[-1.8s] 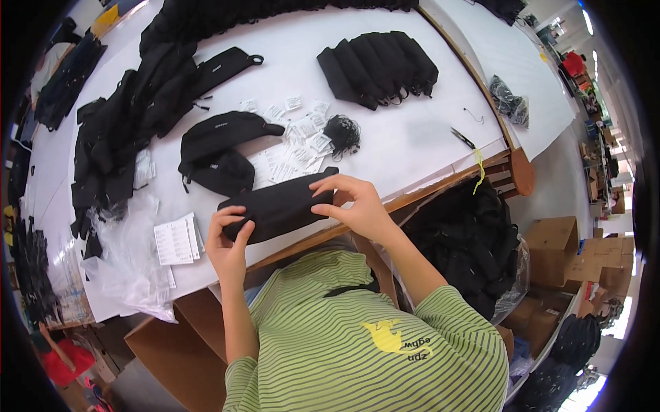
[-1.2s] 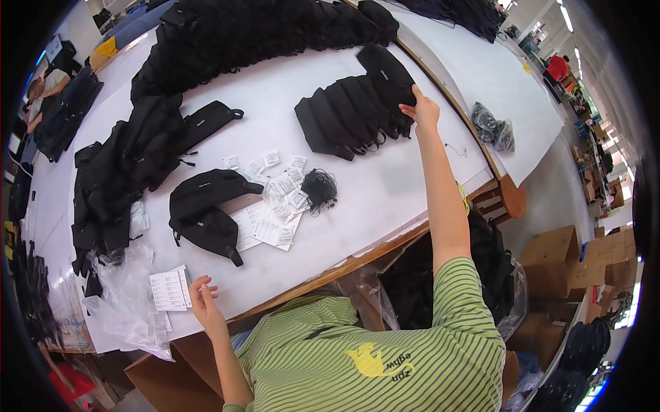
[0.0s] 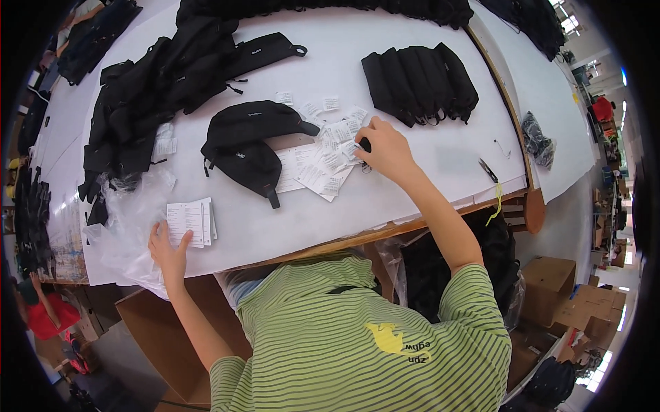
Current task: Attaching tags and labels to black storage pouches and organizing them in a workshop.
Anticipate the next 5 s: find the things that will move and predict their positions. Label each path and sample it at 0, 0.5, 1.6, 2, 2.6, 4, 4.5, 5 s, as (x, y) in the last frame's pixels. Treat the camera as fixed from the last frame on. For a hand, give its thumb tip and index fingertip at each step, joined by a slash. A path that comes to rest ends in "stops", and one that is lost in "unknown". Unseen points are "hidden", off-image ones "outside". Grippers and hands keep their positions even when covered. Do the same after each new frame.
black zip pouch: (247, 167) (247, 167) (247, 167) (247, 167) (247, 167) (260, 181) (256, 203) (256, 203)
black hang tag card: (186, 222) (186, 218) (252, 233) (281, 236) (291, 241) (325, 232) (307, 234) (308, 248)
black tag string: hidden (368, 132) (366, 178) (348, 224) (306, 225) (300, 217) (277, 232) (290, 236)
left hand: (188, 234)/(161, 223) (189, 227)/(160, 215) (261, 233)/(250, 215) (288, 236)/(282, 225) (295, 243)/(291, 231) (284, 215)/(276, 213) (238, 238)/(237, 233) (283, 246)/(282, 240)
right hand: (359, 151)/(364, 145) (371, 125)/(376, 125) (388, 149)/(374, 160) (359, 191)/(348, 197) (307, 233)/(309, 227) (311, 219)/(310, 215) (314, 223)/(315, 214) (297, 236)/(301, 231)

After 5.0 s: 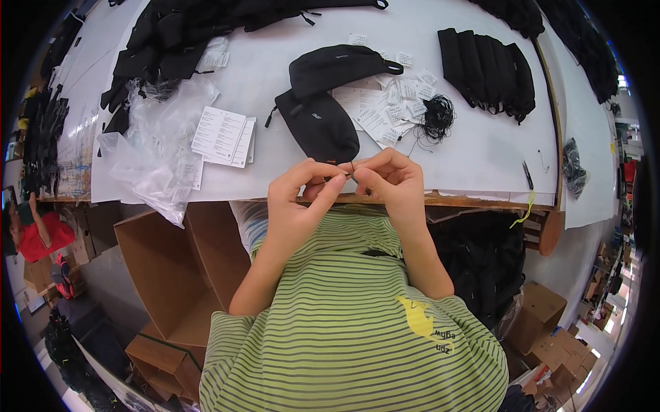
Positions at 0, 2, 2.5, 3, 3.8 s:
black zip pouch: (320, 126) (314, 125) (324, 159) (323, 166) (322, 188)
left hand: (339, 180)/(339, 173) (354, 221)/(355, 212) (307, 175)/(318, 160) (302, 179)/(311, 162) (308, 223)/(325, 204)
right hand: (358, 172)/(362, 168) (322, 161)/(325, 130) (362, 161)/(353, 145) (362, 173)/(353, 157) (351, 162)/(341, 153)

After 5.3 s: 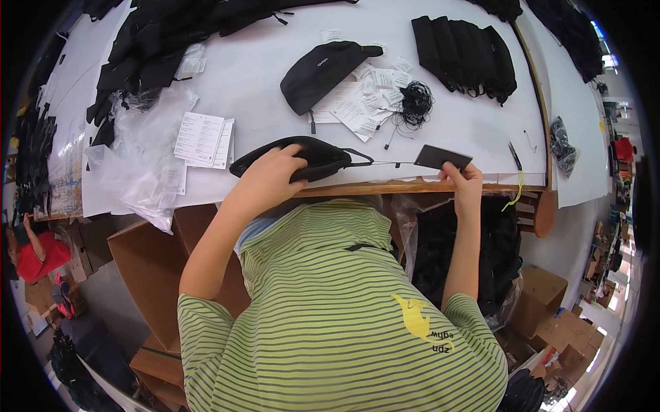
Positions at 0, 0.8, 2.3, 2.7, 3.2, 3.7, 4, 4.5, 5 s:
black zip pouch: (297, 160) (315, 173) (326, 153) (298, 135) (308, 164) (311, 157) (244, 155) (249, 137) (305, 147)
black hang tag card: (443, 159) (414, 119) hidden hidden hidden hidden hidden hidden hidden
small white sachet: hidden hidden (369, 92) (309, 130) hidden hidden hidden hidden hidden
left hand: (303, 184)/(300, 173) (317, 200)/(315, 188) (364, 102)/(355, 90) (289, 151)/(264, 114) (316, 162)/(311, 144) (303, 136)/(313, 131) (228, 138)/(244, 136) (220, 140)/(231, 126) (270, 155)/(258, 135)
right hand: (444, 164)/(443, 164) (427, 114)/(412, 118) (353, 169)/(365, 162) (338, 168)/(350, 159) (336, 132)/(336, 112) (339, 170)/(337, 163) (282, 199)/(277, 194) (311, 178)/(315, 138) (340, 154)/(340, 134)

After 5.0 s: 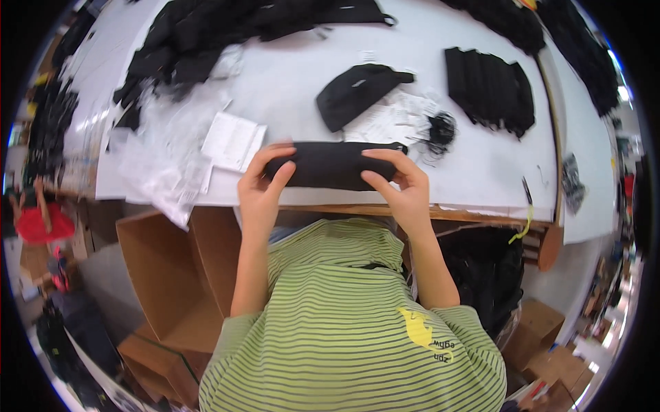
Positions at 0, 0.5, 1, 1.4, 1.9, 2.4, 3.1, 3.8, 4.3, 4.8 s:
black zip pouch: (330, 165) (470, 80) (514, 82) (508, 90) (496, 80) (519, 32) hidden hidden hidden hidden
stack of black pouches: (490, 90) (490, 90) (490, 90) (482, 88) (489, 70) (529, 25) (506, 1) outside hidden hidden
left hand: (297, 169)/(286, 148) (293, 166)/(297, 167) (305, 177)/(307, 181) (443, 112)/(439, 99) (475, 73)/(451, 62) (521, 25)/(500, 7) outside (389, 115)/(397, 118) (343, 172)/(348, 170) (329, 210)/(330, 211)
right hand: (364, 176)/(367, 156) (501, 114)/(493, 114) (530, 97)/(523, 108) (532, 117)/(520, 123) (509, 103)/(515, 107) (542, 55)/(547, 61) (527, 19)/(537, 36) (422, 112)/(417, 107) (435, 99)/(431, 95) (509, 247)/(512, 244)

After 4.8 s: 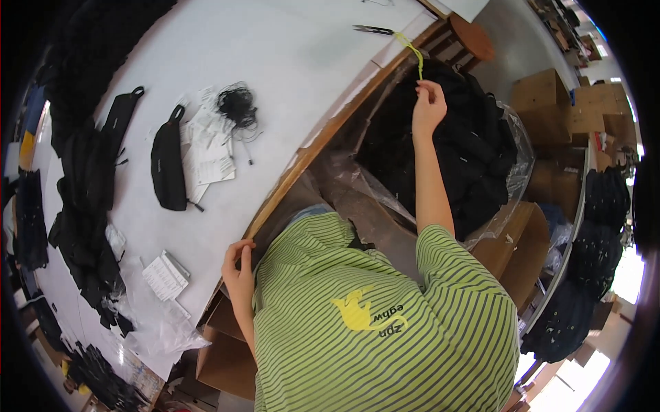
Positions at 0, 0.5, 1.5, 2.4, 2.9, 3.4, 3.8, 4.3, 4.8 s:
bunch of black pouches: (438, 149) (438, 149) (426, 118) (95, 183) (96, 210) stops
black zip pouch: hidden hidden hidden (202, 92) (213, 98) (95, 188) (107, 146) stops
black hang tag card: hidden hidden hidden hidden hidden (158, 287) (167, 275) (162, 279) (159, 276)
black tag string: hidden hidden hidden hidden hidden hidden hidden (186, 96) (194, 206)
left hand: (246, 247)/(249, 243) (234, 246)/(237, 244) (237, 237)/(241, 233) (237, 233)/(241, 227) (241, 235)/(244, 229) (200, 259)/(198, 251) (179, 279)/(157, 285) (168, 285)/(161, 287) (171, 264)/(156, 262)
right hand: (420, 86)/(420, 81) (414, 147)/(406, 114) (454, 122)/(452, 100) (116, 177)/(76, 161) (234, 102)/(224, 75) (121, 134)/(117, 111) (238, 134)/(237, 132) (175, 81)/(178, 75) (175, 197)/(175, 195)

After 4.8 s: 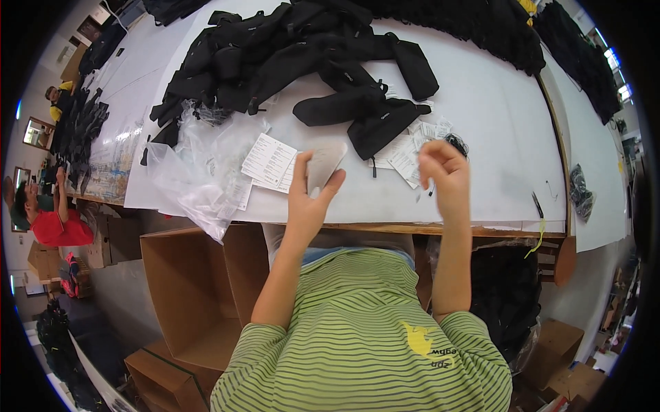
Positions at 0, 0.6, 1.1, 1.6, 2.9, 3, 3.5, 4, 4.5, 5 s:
black zip pouch: (337, 106) (337, 106) (337, 106) (337, 106) (336, 106) (335, 104) (339, 148) (332, 150) (330, 161) (327, 163)
black hang tag card: (326, 167) (354, 191) (352, 191) (354, 188) (370, 195) (369, 203) (388, 204) (366, 198) (372, 216) (350, 213)
black tag string: (421, 177) (375, 171) (375, 170) (370, 179) (380, 187) (378, 191) (396, 195) (376, 201) (351, 207) (338, 213)
left hand: (340, 173)/(319, 153) (360, 192)/(351, 188) (358, 192)/(353, 186) (354, 193)/(359, 179) (330, 113)/(337, 122) (321, 100)/(333, 111) (324, 141)/(312, 124) (343, 203)/(346, 198) (342, 210)/(340, 202) (332, 202)/(329, 201)
right hand: (420, 157)/(419, 156) (376, 182)/(381, 178) (376, 182)/(380, 178) (372, 183)/(376, 180) (380, 194)/(381, 197) (380, 199)/(381, 202) (400, 202)/(399, 205) (376, 197)/(379, 197) (355, 212)/(356, 207) (350, 217)/(354, 210)

